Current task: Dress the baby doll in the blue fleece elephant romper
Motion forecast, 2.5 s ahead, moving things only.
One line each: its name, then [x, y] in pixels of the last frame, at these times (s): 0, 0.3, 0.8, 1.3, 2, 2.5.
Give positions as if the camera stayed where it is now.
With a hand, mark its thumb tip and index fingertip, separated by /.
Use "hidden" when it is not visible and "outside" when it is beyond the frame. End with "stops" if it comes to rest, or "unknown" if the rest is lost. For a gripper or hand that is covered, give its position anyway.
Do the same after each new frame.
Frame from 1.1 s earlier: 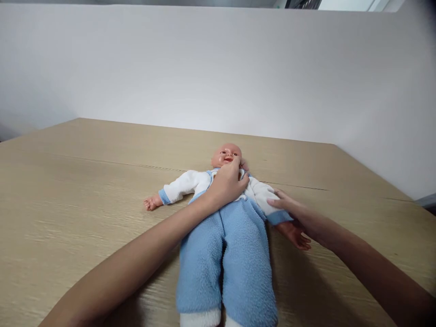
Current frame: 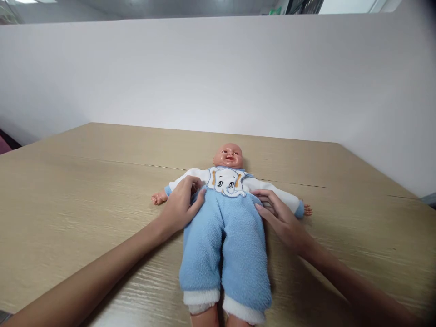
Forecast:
left hand: [205, 189]/[203, 186] [202, 192]/[195, 202] [198, 189]/[196, 199] [197, 189]/[197, 186] [266, 204]/[268, 182] [259, 183]/[263, 173]
right hand: [255, 202]/[251, 194] [250, 195]/[258, 208] [254, 193]/[255, 195] [268, 200]/[269, 190] [288, 204]/[295, 193] [263, 219]/[258, 198]

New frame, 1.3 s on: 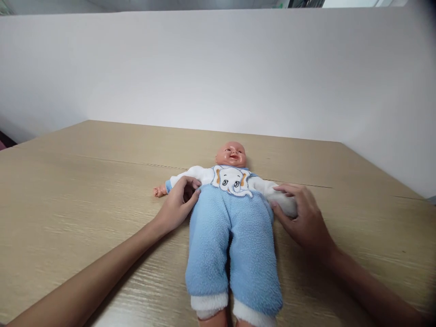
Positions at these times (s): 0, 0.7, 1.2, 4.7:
baby doll in blue fleece elephant romper: [232, 213] [229, 211] [226, 214] [202, 199]
left hand: [200, 190]/[199, 187] [271, 206]/[273, 183] [265, 184]/[269, 173] [204, 137]/[208, 141]
right hand: [273, 201]/[275, 191] [295, 206]/[302, 194] [269, 221]/[262, 199] [259, 213]/[259, 215]

